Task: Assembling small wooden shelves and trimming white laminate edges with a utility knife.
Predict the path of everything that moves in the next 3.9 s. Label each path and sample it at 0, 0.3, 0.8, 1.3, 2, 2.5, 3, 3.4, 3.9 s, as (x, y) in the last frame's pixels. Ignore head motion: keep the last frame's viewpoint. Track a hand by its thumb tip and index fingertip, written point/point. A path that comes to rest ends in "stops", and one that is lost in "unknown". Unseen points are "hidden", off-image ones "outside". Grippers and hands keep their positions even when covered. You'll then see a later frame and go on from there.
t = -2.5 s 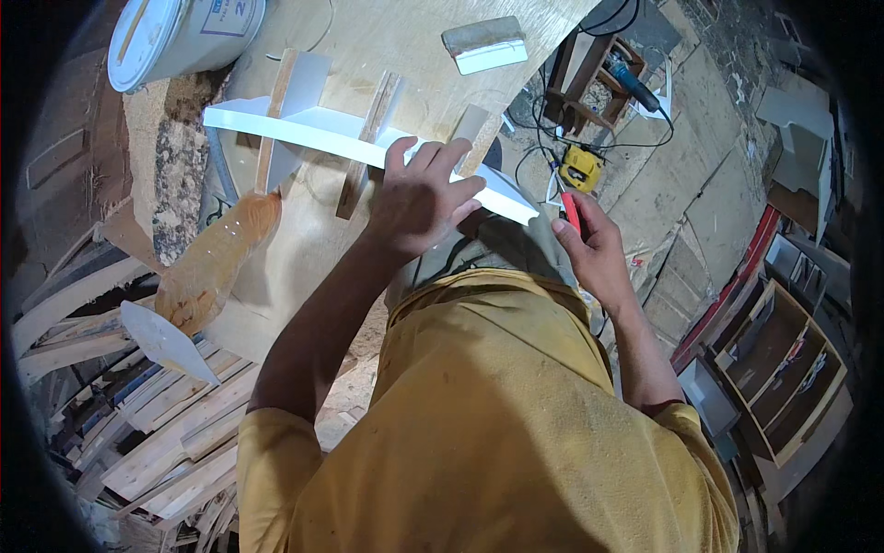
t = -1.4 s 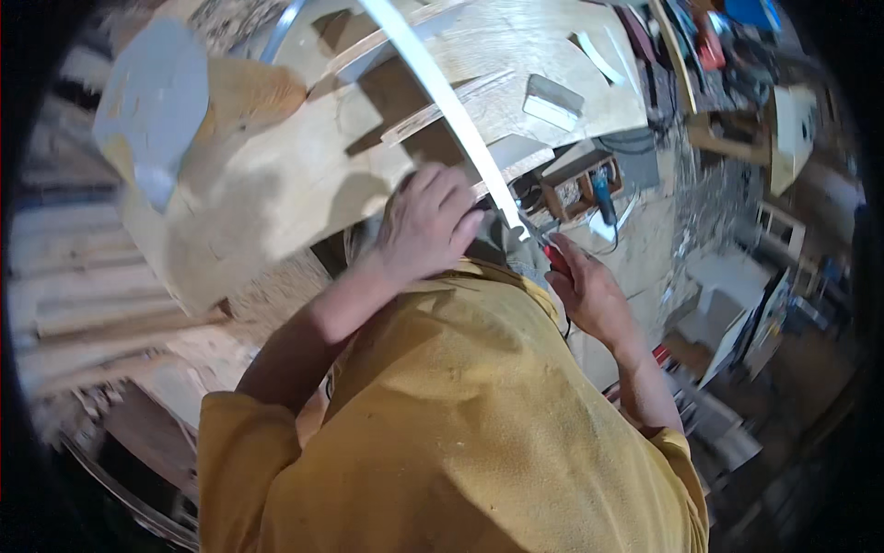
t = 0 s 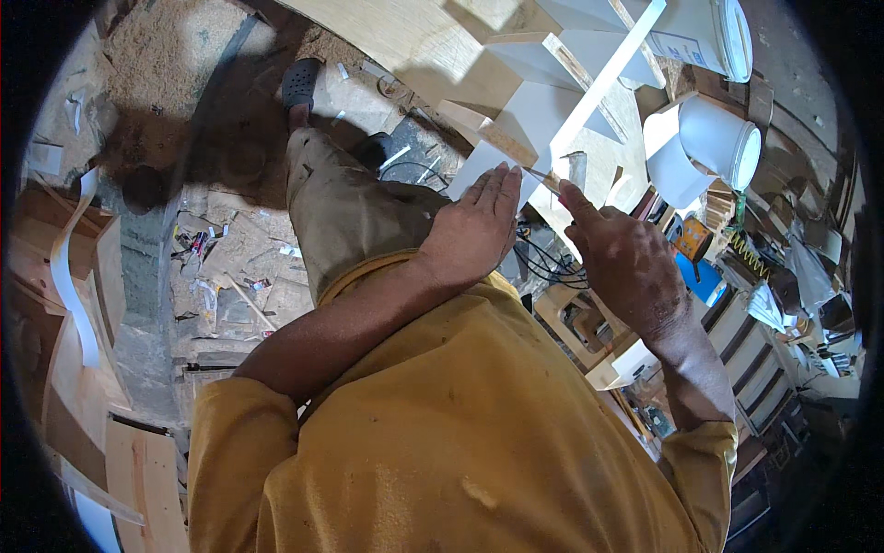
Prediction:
white laminated wooden shelf assembly: (573, 94) (575, 94) (573, 93) (564, 84) (520, 75) (542, 91) (572, 135) (552, 164) (447, 124)
red utility knife: (555, 187) (556, 185) (556, 184) (603, 236) (538, 258) (543, 244) (557, 256) (452, 341) (500, 280)
left hand: (510, 221)/(506, 171) (510, 222)/(507, 172) (511, 222)/(508, 170) (508, 237)/(506, 177) (582, 66)/(567, 23) (598, 88)/(579, 55) (639, 87)/(612, 83) (588, 87)/(592, 124) (416, 30)/(458, 55)
right hand: (580, 236)/(571, 191) (578, 234)/(571, 190) (586, 224)/(573, 182) (608, 262)/(608, 221) (530, 268)/(525, 252) (524, 248)/(528, 239) (543, 266)/(541, 247) (482, 292)/(478, 270) (498, 287)/(475, 257)

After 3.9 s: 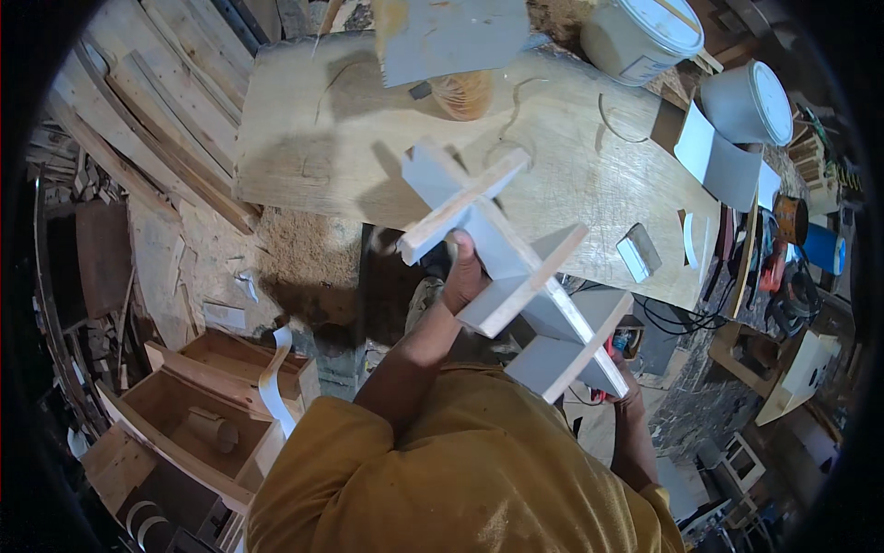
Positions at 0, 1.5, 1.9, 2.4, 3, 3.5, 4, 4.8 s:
white laminated wooden shelf assembly: (514, 270) (485, 218) (503, 216) (498, 216) stops
red utility knife: (608, 357) (639, 241) (612, 245) (585, 236) stops
left hand: (455, 237)/(501, 217) (490, 258)/(476, 251) (565, 271)/(557, 222) (560, 266)/(555, 215) stops
right hand: (604, 363)/(587, 344) (630, 253)/(628, 245) (632, 262)/(615, 238) (602, 248)/(585, 229) (603, 240)/(587, 231) (603, 253)/(587, 227) (610, 254)/(595, 236) (620, 258)/(596, 234)

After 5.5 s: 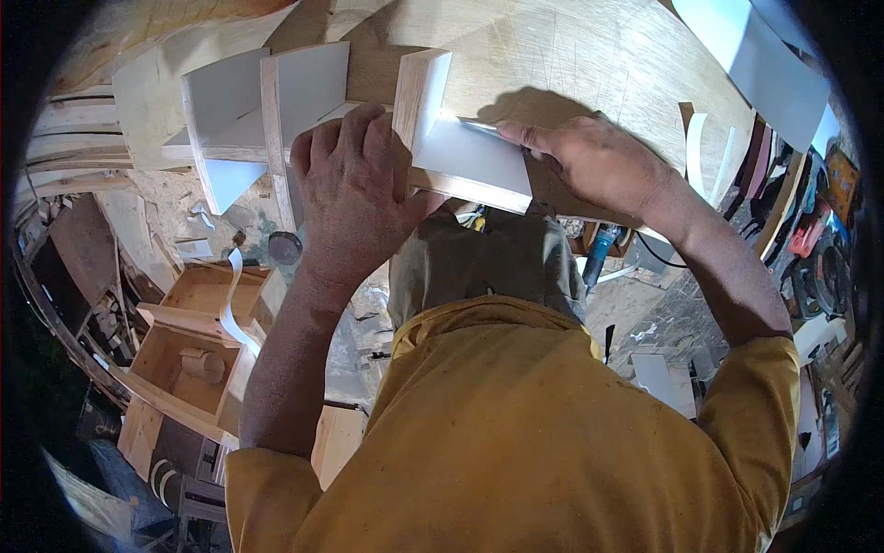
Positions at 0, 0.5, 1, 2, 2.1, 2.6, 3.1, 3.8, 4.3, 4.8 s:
white laminated wooden shelf assembly: (298, 138) (297, 140) (297, 138) (327, 115) (329, 111) (342, 109) (352, 104) (342, 98) (326, 107) (323, 120)
red utility knife: (500, 133) (516, 140) (540, 146) (560, 195) (536, 199) (501, 195) (495, 174) (492, 197) (549, 163) (573, 136)
left hand: (420, 196)/(387, 116) (415, 202)/(386, 117) (411, 201)/(384, 115) (432, 195)/(378, 117) (439, 201)/(371, 118) (427, 179)/(367, 106) (433, 172)/(358, 104) (434, 172)/(362, 107) (418, 181)/(375, 125) (406, 179)/(386, 132)
right hand: (559, 149)/(509, 120) (586, 165)/(528, 129) (606, 178)/(550, 142) (558, 228)/(566, 177) (533, 233)/(546, 185) (490, 219)/(524, 178) (479, 230)/(509, 177) (475, 243)/(510, 199) (512, 178)/(546, 159) (544, 156)/(557, 150)

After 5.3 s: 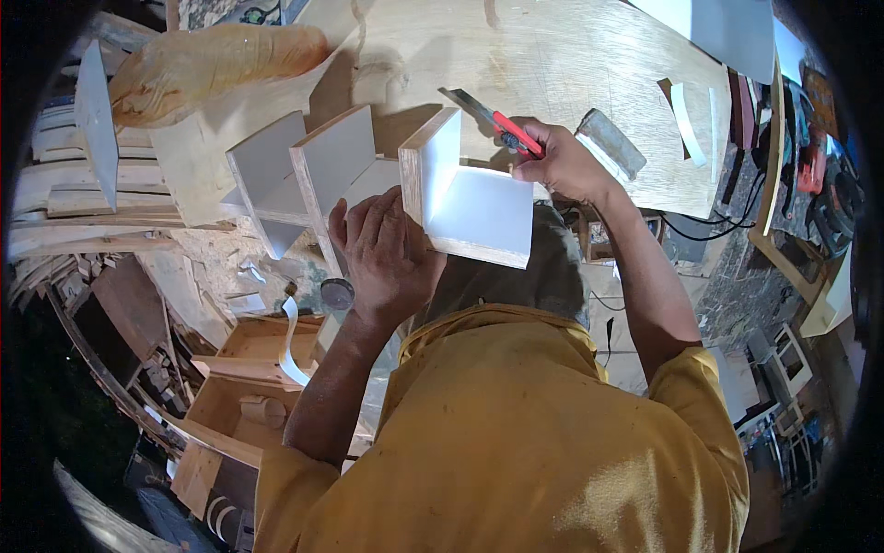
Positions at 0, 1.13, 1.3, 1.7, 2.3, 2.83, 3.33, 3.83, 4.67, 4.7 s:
white laminated wooden shelf assembly: (352, 187) (361, 185) (361, 184) (361, 184) (359, 185) (366, 172) (352, 172) (355, 173) stops
red utility knife: (511, 131) (516, 174) (509, 173) (504, 176) (530, 182) (596, 249) (511, 193) (549, 190) (505, 128) (504, 129)
left hand: (431, 243)/(408, 194) (451, 219)/(435, 171) (453, 219)/(435, 172) (454, 219)/(434, 170) (454, 220)/(432, 169) (459, 204)/(431, 169) (467, 172)/(423, 166) (466, 182)/(424, 166) (452, 217)/(427, 164) (454, 216)/(428, 165)
right hand: (516, 174)/(500, 139) (547, 190)/(526, 166) (542, 189)/(518, 163) (531, 191)/(509, 163) (563, 195)/(541, 168) (605, 268)/(600, 236) (530, 217)/(524, 191) (558, 206)/(570, 195) (534, 124)/(523, 108) (527, 125)/(523, 107)

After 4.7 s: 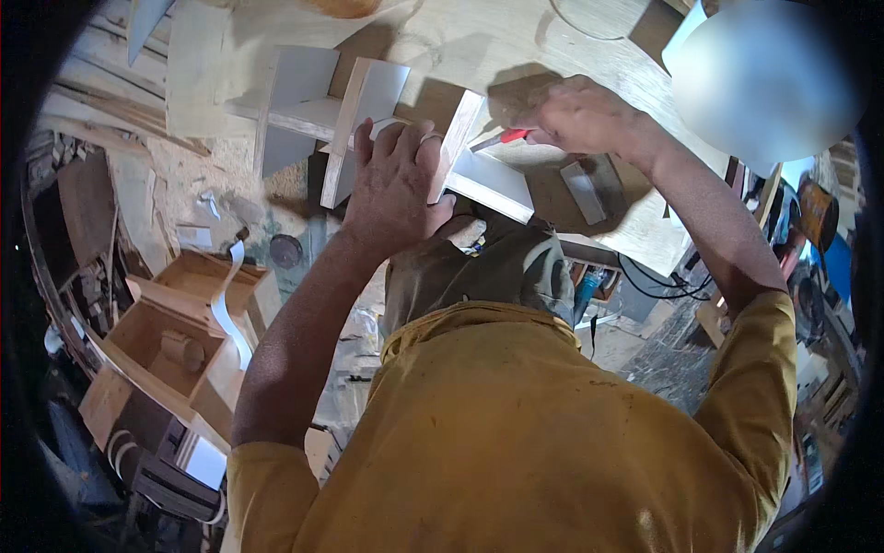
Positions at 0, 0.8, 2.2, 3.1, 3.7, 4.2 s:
white laminated wooden shelf assembly: (366, 131) (359, 141) (352, 170) (365, 168) (357, 195) (279, 231)
red utility knife: (511, 135) (494, 125) (507, 142) (508, 137) (554, 126) (506, 347)
left hand: (439, 199)/(434, 142) (439, 202)/(435, 141) (393, 238)/(387, 186) (407, 237)/(403, 193) (357, 258)/(337, 206) (273, 303)/(257, 244)
right hand: (534, 139)/(535, 122) (515, 127)/(531, 105) (486, 180)/(498, 163) (489, 174)/(501, 167) (539, 160)/(536, 160) (508, 402)/(537, 326)

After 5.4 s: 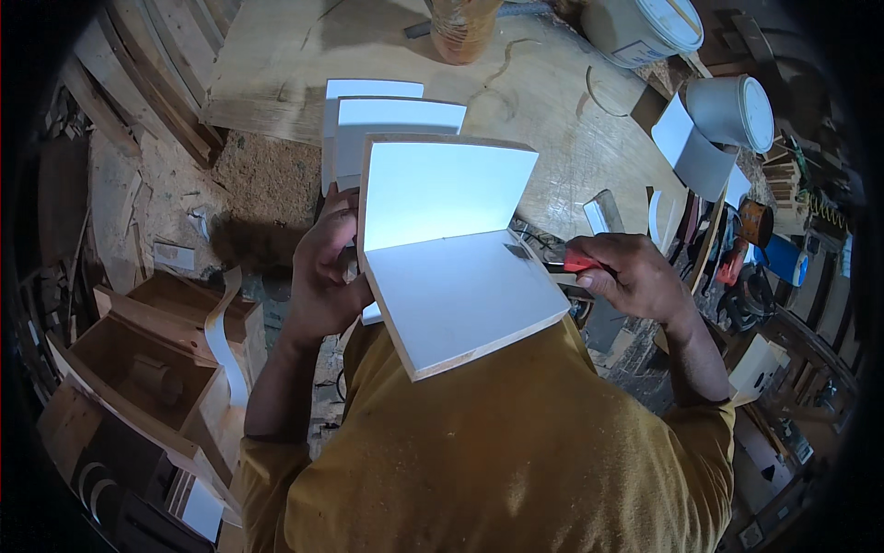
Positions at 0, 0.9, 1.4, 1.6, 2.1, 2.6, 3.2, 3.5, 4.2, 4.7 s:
white laminated wooden shelf assembly: (431, 214) (418, 223) (405, 223) (401, 225) (389, 227) (382, 230) (388, 222) (394, 218) (336, 175) (367, 115)
red utility knife: (572, 263) (554, 249) (590, 217) (615, 172) (516, 222) (542, 244) (493, 196) (494, 189) (579, 193) (539, 210)
left hand: (391, 272)/(387, 212) (374, 278)/(375, 219) (362, 273)/(360, 218) (359, 275)/(356, 221) (350, 275)/(344, 223) (345, 280)/(338, 228) (351, 277)/(341, 215) (354, 272)/(350, 211) (261, 157)/(278, 116) (302, 58)/(322, 42)
right hand: (580, 283)/(578, 246) (559, 271)/(552, 238) (607, 218)/(585, 234) (651, 150)/(611, 177) (535, 212)/(561, 232) (553, 236)/(560, 256) (470, 231)/(470, 226) (479, 232)/(479, 232) (586, 218)/(570, 185) (548, 237)/(544, 189)

